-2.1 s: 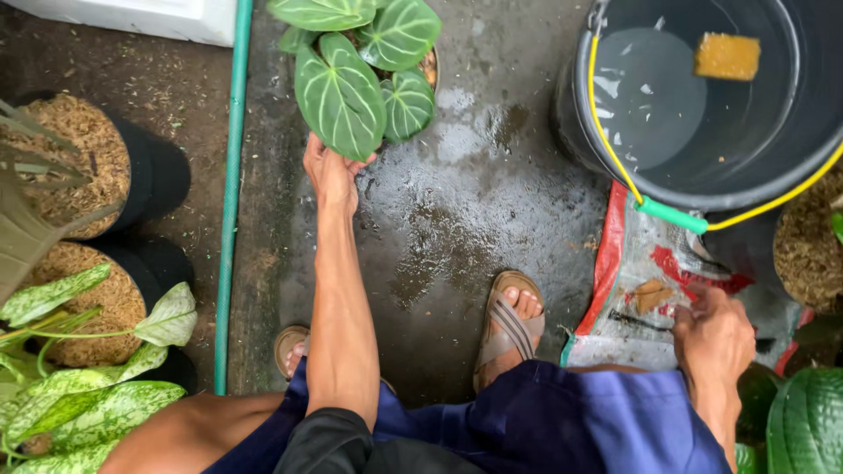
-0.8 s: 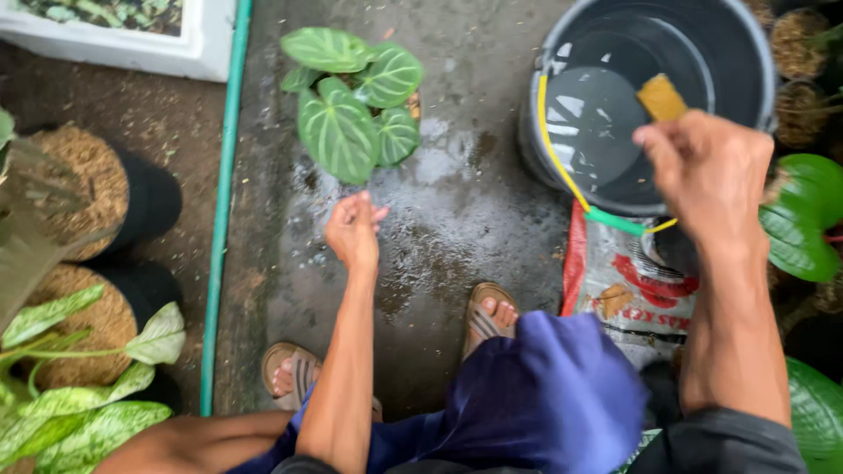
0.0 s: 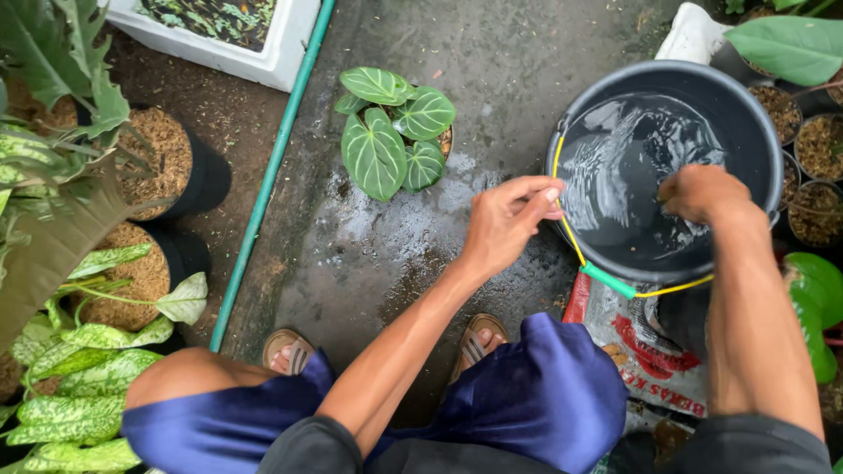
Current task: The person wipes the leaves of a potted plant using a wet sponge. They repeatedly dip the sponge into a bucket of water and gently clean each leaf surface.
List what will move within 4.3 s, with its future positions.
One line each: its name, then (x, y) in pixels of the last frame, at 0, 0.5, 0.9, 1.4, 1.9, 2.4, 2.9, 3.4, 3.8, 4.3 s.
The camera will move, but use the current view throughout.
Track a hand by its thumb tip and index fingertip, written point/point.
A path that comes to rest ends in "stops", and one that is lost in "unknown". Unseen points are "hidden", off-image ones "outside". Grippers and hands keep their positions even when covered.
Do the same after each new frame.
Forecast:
yellow sponge: (670, 194) (689, 172) (708, 149) (595, 136) (396, 76) (339, 107) (556, 86) (656, 139) (385, 154) (396, 143)
left hand: (554, 190)/(563, 182) (697, 146)/(712, 134) (572, 159)/(590, 169) (357, 215)/(375, 207) (345, 158)/(366, 139) (335, 141)/(366, 121) (341, 146)/(373, 121) (325, 153)/(375, 114) (335, 159)/(383, 135) (340, 167)/(388, 144)
right hand: (671, 195)/(666, 181) (729, 129)/(726, 135) (705, 158)/(707, 138) (584, 146)/(570, 120) (380, 82)/(365, 59) (348, 120)/(323, 95) (555, 108)/(541, 54) (638, 140)/(644, 140) (401, 163)/(391, 133) (403, 139)/(399, 125)

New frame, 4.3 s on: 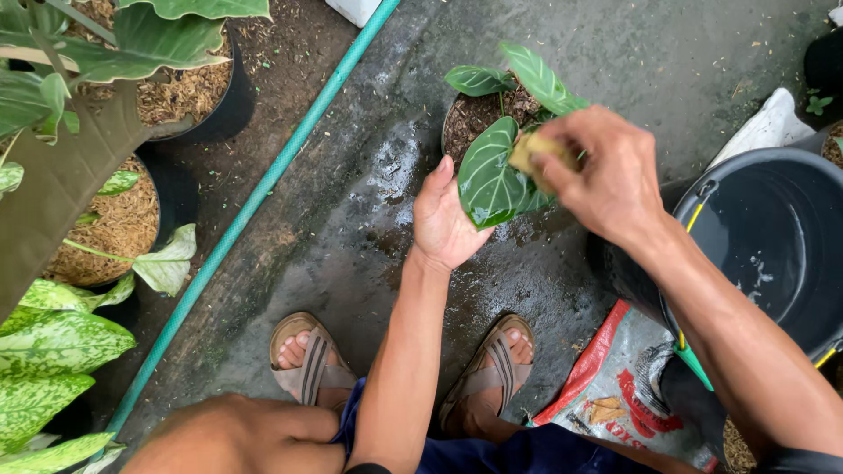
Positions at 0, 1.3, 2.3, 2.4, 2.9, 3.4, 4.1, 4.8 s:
yellow sponge: (540, 155) (503, 146) (486, 150) (470, 189) (494, 139) (477, 207) (572, 148) (532, 160)
left hand: (443, 156)/(505, 146) (468, 156)/(490, 118) (429, 149)/(504, 127) (422, 146)/(499, 128) (417, 132)/(499, 115) (409, 141)/(495, 113) (420, 153)/(500, 138) (435, 159)/(513, 143)
right hand: (545, 151)/(549, 133) (509, 134)/(520, 113) (506, 164)/(498, 151) (500, 187)/(492, 173) (516, 146)/(501, 137) (510, 225)/(491, 210) (582, 167)/(574, 141) (568, 168)/(539, 156)

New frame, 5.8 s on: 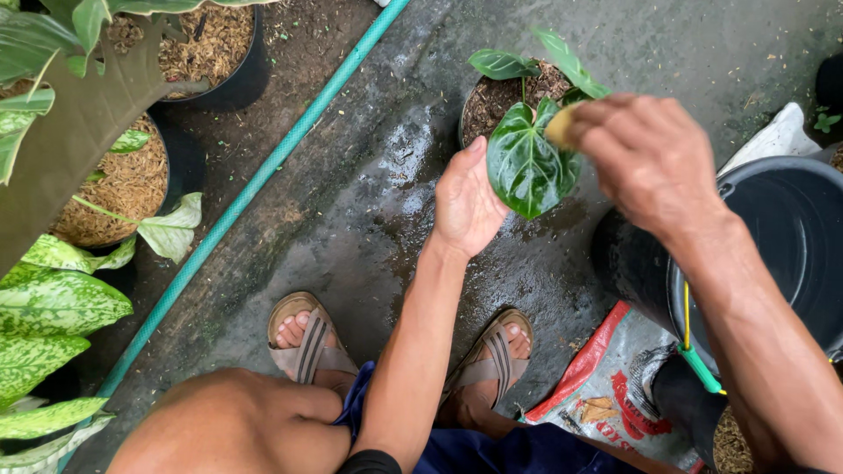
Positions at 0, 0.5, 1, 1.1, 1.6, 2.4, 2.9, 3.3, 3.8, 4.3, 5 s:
yellow sponge: (562, 128) (627, 134) (581, 193) (581, 189) (589, 177) (602, 106) (532, 134) (526, 133) (509, 132) (505, 179) (574, 157)
left hand: (477, 141)/(523, 125) (505, 155)/(528, 129) (535, 170)/(532, 144) (540, 171)/(536, 139) (545, 173)/(538, 142) (525, 158)/(527, 122) (528, 161)/(533, 126) (487, 134)/(521, 122) (459, 126)/(532, 117) (452, 125)/(531, 115) (517, 164)/(478, 112)
right hand: (590, 144)/(574, 130) (655, 135)/(647, 95) (558, 159)/(564, 154) (556, 156)/(565, 155) (568, 154)/(590, 148) (594, 106)/(604, 82) (545, 129)/(542, 102) (561, 145)/(543, 134) (529, 150)/(516, 138) (533, 205)/(513, 188) (584, 155)/(589, 136)

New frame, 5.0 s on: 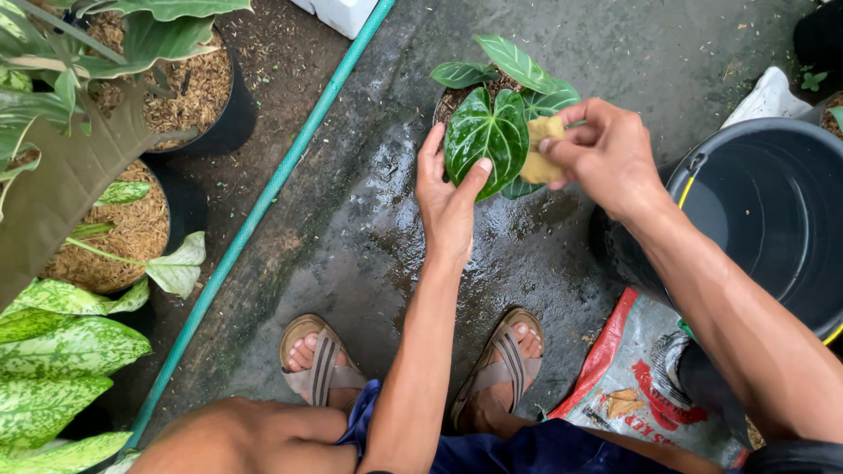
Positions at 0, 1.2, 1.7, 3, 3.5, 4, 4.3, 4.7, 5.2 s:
yellow sponge: (543, 149) (533, 135) (523, 185) (545, 131) (406, 157) (465, 184) (503, 200) (472, 142) (480, 126)
left hand: (486, 163)/(445, 121) (503, 184)/(511, 119) (543, 183)/(512, 113) (487, 160)/(477, 128) (411, 156)/(401, 144) (479, 174)/(487, 158) (489, 187)/(505, 162) (459, 153)/(471, 129) (463, 137)/(477, 112)
right hand: (551, 146)/(554, 127) (542, 131)/(532, 114) (542, 170)/(532, 149) (554, 136)/(552, 109) (498, 214)/(457, 185) (502, 197)/(486, 160) (508, 191)/(492, 158) (502, 206)/(491, 167) (519, 190)/(479, 140)

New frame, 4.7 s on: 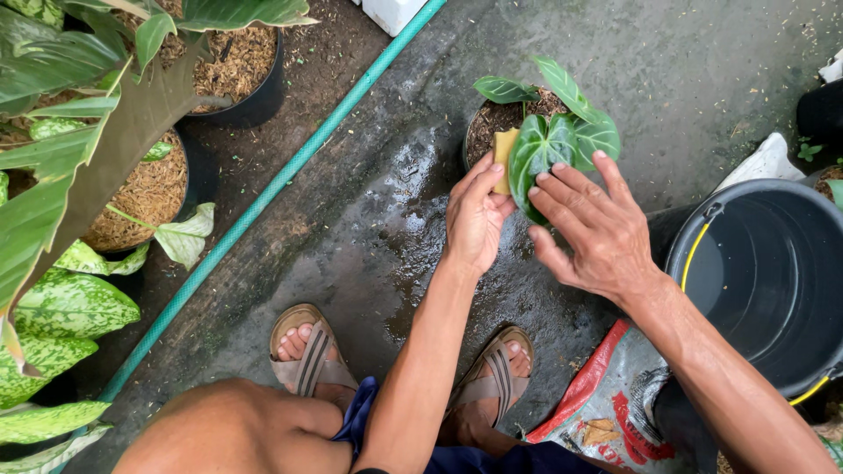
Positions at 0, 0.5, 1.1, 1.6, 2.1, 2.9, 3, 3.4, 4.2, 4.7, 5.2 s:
yellow sponge: (506, 158) (516, 144) (522, 140) (510, 153) (527, 205) (467, 170) (495, 179) (634, 229) (548, 233) (538, 186) (523, 189)
left hand: (493, 167)/(505, 146) (500, 153)/(513, 131) (499, 147)/(515, 125) (504, 163)/(516, 141) (515, 203)/(530, 183) (452, 184)/(459, 157) (476, 192)/(483, 165) (580, 242)/(577, 202) (550, 202)/(555, 166) (526, 185)/(527, 148) (506, 171)/(514, 139)
right hand: (532, 225)/(529, 186) (547, 212)/(520, 158) (557, 200)/(526, 151) (557, 198)/(528, 140) (546, 189)/(525, 135) (534, 266)/(522, 194) (536, 275)/(561, 204) (643, 231)/(642, 208) (541, 227)/(540, 209) (537, 195)/(547, 168) (531, 204)/(537, 172)

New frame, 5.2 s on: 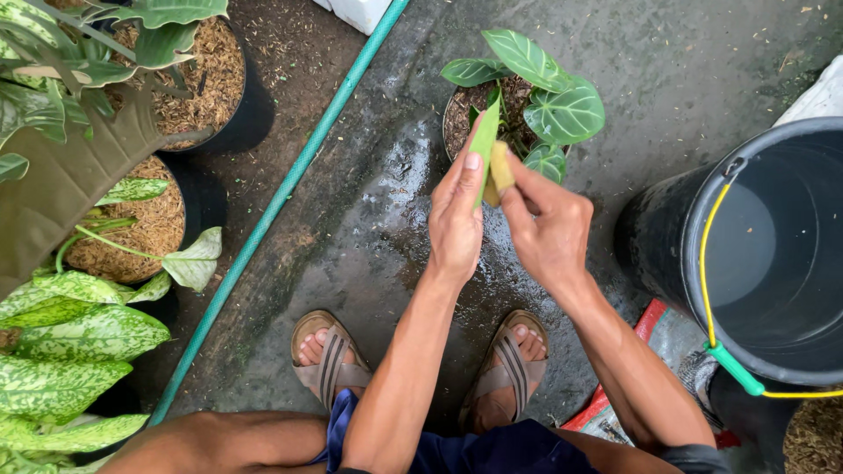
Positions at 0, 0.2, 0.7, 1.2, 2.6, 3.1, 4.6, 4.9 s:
yellow sponge: (499, 171) (481, 231) (486, 221) (570, 244) (572, 194) (554, 238) outside (745, 226)
left hand: (473, 156)/(484, 119) (462, 156)/(479, 121) (481, 163)/(485, 113) (484, 190)/(492, 152) (424, 143)/(436, 136) (414, 160)/(419, 145) (529, 159)/(513, 137) (532, 158)/(517, 133)
right hand: (510, 187)/(511, 152) (508, 232)/(493, 207) (499, 232)/(485, 203) (592, 251)/(579, 226) (578, 160)/(564, 143) (557, 206)/(547, 189) (756, 270)/(770, 249) (681, 246)/(682, 221)

